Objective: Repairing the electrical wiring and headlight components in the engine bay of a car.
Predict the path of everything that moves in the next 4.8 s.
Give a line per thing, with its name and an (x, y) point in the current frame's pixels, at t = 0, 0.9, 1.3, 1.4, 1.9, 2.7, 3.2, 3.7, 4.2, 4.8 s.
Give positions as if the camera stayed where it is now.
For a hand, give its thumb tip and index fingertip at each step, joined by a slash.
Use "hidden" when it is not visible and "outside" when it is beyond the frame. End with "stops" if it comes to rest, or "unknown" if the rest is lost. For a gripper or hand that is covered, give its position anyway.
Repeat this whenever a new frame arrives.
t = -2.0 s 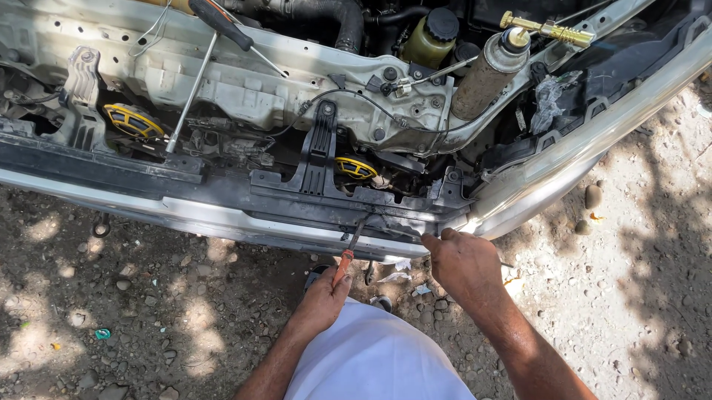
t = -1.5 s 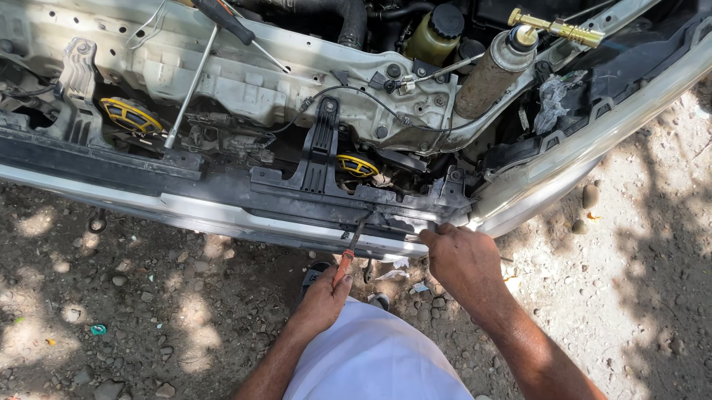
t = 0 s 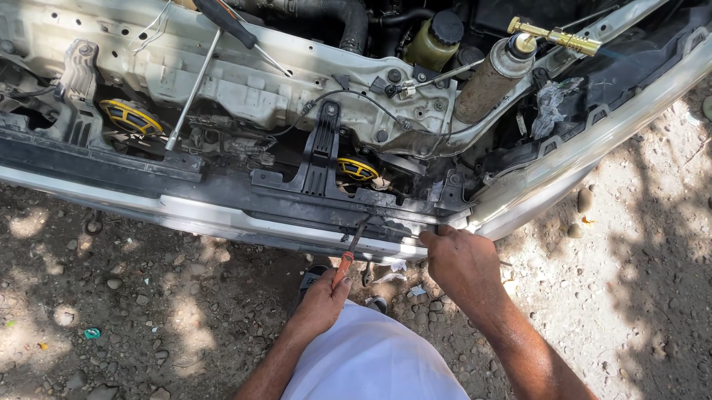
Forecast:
orange-handled pliers: (347, 258) (348, 257) (347, 257) (348, 256) (347, 259) (349, 256) (349, 256) (327, 267) (378, 78) (398, 84)
thin metal rod with bent tip: (415, 236) (409, 232) (411, 229) (409, 229) (404, 232) (406, 231) (400, 229) (435, 233) (474, 237) (651, 156)
left hand: (348, 281)/(346, 286) (349, 282)/(346, 285) (349, 280)/(347, 285) (349, 281)/(346, 286) (348, 281)/(344, 284) (348, 281)/(346, 282) (349, 280)/(346, 283) (318, 293)/(315, 284) (367, 112)/(353, 86) (372, 119)/(366, 80)
right hand: (435, 247)/(428, 239) (429, 246)/(425, 244) (433, 243)/(426, 237) (432, 239)/(424, 234) (425, 241)/(417, 234) (427, 244)/(422, 237) (420, 245)/(419, 237) (423, 245)/(423, 242) (498, 275)/(495, 259) (656, 222)/(659, 203)

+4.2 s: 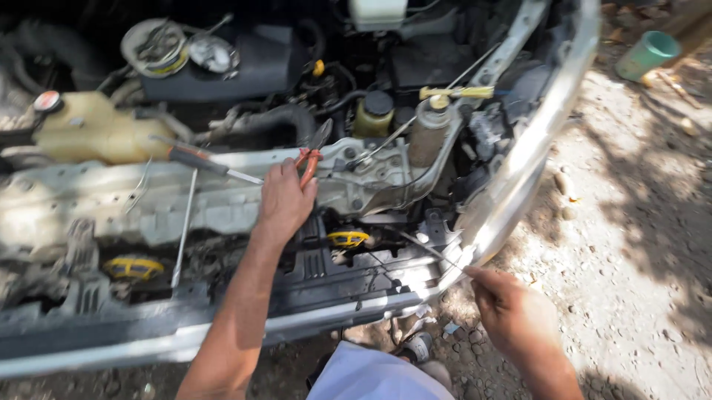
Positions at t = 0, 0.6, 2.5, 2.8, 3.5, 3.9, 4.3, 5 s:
orange-handled pliers: (310, 157) (331, 153) stops
thin metal rod with bent tip: (443, 258) (546, 142) (548, 143) (549, 142) (554, 140) (552, 140) (544, 138) (542, 139)
left hand: (315, 183)/(295, 167) (324, 186)/(306, 157) unknown
right hand: (476, 285)/(468, 271) (576, 192)/(571, 176) (571, 190)/(566, 172) (582, 182)/(574, 166) (583, 172)/(579, 160) (586, 172)/(580, 158) (580, 167)/(572, 155) (575, 167)/(569, 154)

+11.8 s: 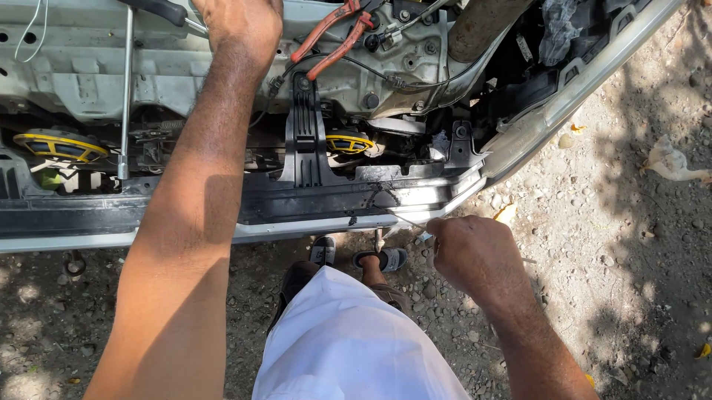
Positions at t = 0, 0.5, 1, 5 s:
thin metal rod with bent tip: (421, 226) (419, 225) (422, 223) (399, 212)
right hand: (442, 244)/(429, 233) (440, 244)/(428, 233) (447, 243)/(430, 227) (416, 222)/(414, 224)

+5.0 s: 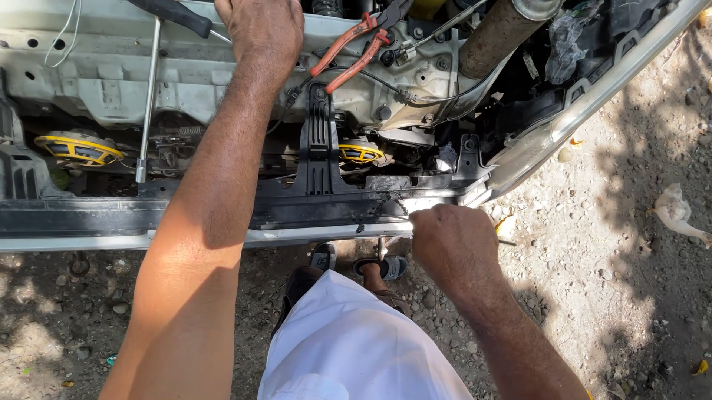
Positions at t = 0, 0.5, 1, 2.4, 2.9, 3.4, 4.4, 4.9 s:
thin metal rod with bent tip: (407, 218) (406, 230) (405, 223) outside outside outside outside outside
right hand: (424, 228)/(421, 230) (420, 242)/(419, 244) (416, 238)/(417, 233) outside outside outside outside outside

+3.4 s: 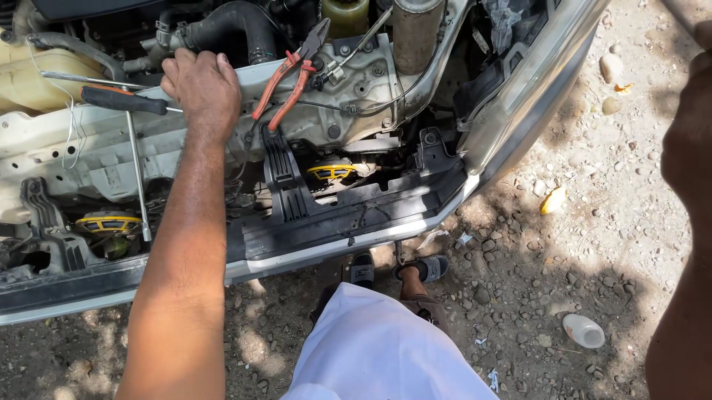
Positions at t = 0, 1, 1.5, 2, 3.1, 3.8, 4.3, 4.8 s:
thin metal rod with bent tip: (684, 20) (633, 7) (629, 5) (628, 8) (634, 7) (628, 10) (609, 39) (617, 44)
left hand: (223, 58)/(217, 66) (218, 59)/(212, 69) (219, 60)/(212, 68) (220, 60)/(214, 70) (222, 61)/(217, 70) (220, 65)/(213, 76) (216, 65)/(209, 75) (210, 67)/(200, 75)
right hand: outside/(690, 60) (694, 56)/(683, 47) (682, 54)/(675, 41) (682, 62)/(672, 49) (695, 62)/(685, 47) (683, 54)/(675, 47) (647, 86)/(644, 74) (658, 89)/(651, 76)

